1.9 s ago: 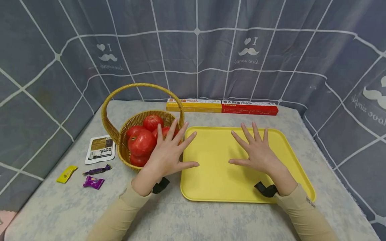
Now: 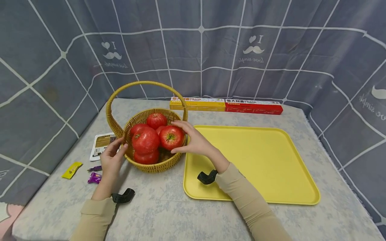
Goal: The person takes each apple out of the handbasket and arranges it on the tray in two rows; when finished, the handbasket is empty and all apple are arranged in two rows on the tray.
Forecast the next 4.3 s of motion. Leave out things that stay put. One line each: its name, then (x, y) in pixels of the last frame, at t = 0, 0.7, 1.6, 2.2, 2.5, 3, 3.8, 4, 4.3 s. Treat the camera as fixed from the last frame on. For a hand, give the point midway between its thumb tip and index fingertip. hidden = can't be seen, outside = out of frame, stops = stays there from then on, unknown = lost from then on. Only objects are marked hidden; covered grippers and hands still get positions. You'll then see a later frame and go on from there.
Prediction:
red apple: (172, 137) (174, 136) (206, 118) (202, 131) stops
red apple: (145, 141) (145, 141) (145, 141) (145, 141) (145, 141) (145, 141) (145, 141) (145, 141) (165, 147)
right hand: (169, 137) (170, 137) (203, 117) (199, 128) (199, 129) (199, 125) (171, 135) (166, 141) (163, 145)

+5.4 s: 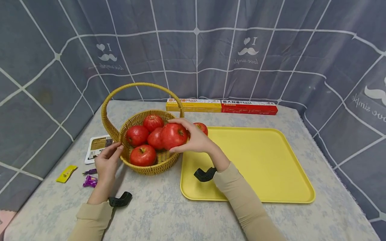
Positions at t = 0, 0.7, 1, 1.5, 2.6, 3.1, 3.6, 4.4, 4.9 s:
red apple: (174, 137) (227, 113) (232, 117) (233, 127) (236, 130) stops
right hand: (167, 136) (222, 110) (228, 114) (229, 122) (236, 114) (206, 110) (153, 146) (134, 157) (134, 158)

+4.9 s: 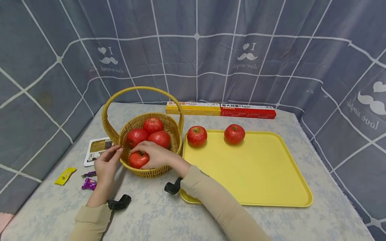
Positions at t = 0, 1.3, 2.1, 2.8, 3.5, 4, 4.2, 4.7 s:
red apple: (139, 159) (217, 130) (271, 127) (271, 135) stops
right hand: (133, 160) (211, 132) (267, 124) (267, 131) (245, 107) (180, 134) (165, 137) (150, 135)

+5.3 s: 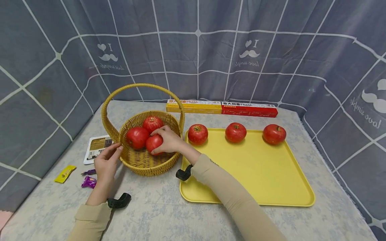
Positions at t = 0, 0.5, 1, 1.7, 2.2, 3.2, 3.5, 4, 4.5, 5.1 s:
red apple: (155, 143) (155, 142) (178, 147) (196, 171) (197, 174) (196, 182) stops
red apple: (138, 138) (138, 138) (138, 138) (138, 138) (138, 138) (138, 138) (138, 138) (138, 138) (139, 140) (138, 149)
right hand: (149, 144) (150, 141) (172, 147) (190, 172) (192, 178) (158, 134) (140, 123) (132, 131) (132, 137) (133, 146)

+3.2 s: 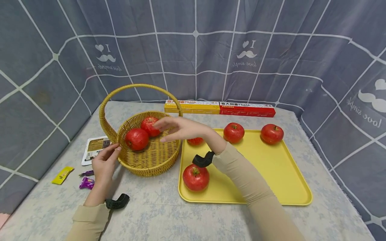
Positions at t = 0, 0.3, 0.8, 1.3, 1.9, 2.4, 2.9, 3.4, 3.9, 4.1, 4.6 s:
red apple: (137, 139) (137, 139) (137, 139) (137, 140) (136, 149) (138, 154) (138, 156) (139, 148) (173, 141) (197, 147) (228, 161)
right hand: (156, 134) (137, 124) (130, 131) (130, 138) (131, 147) (133, 151) (132, 155) (135, 150) (168, 145) (192, 151) (225, 164)

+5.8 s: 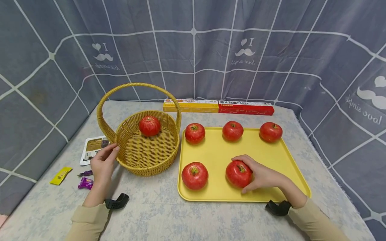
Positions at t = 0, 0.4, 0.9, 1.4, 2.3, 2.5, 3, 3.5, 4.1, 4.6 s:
red apple: (150, 126) (150, 126) (150, 126) (150, 126) (149, 126) (149, 126) (148, 126) (136, 135) (133, 138) (132, 142)
right hand: (235, 176) (236, 165) (193, 110) (139, 107) (142, 119) (144, 121) (144, 124) (138, 132) (134, 134) (135, 135)

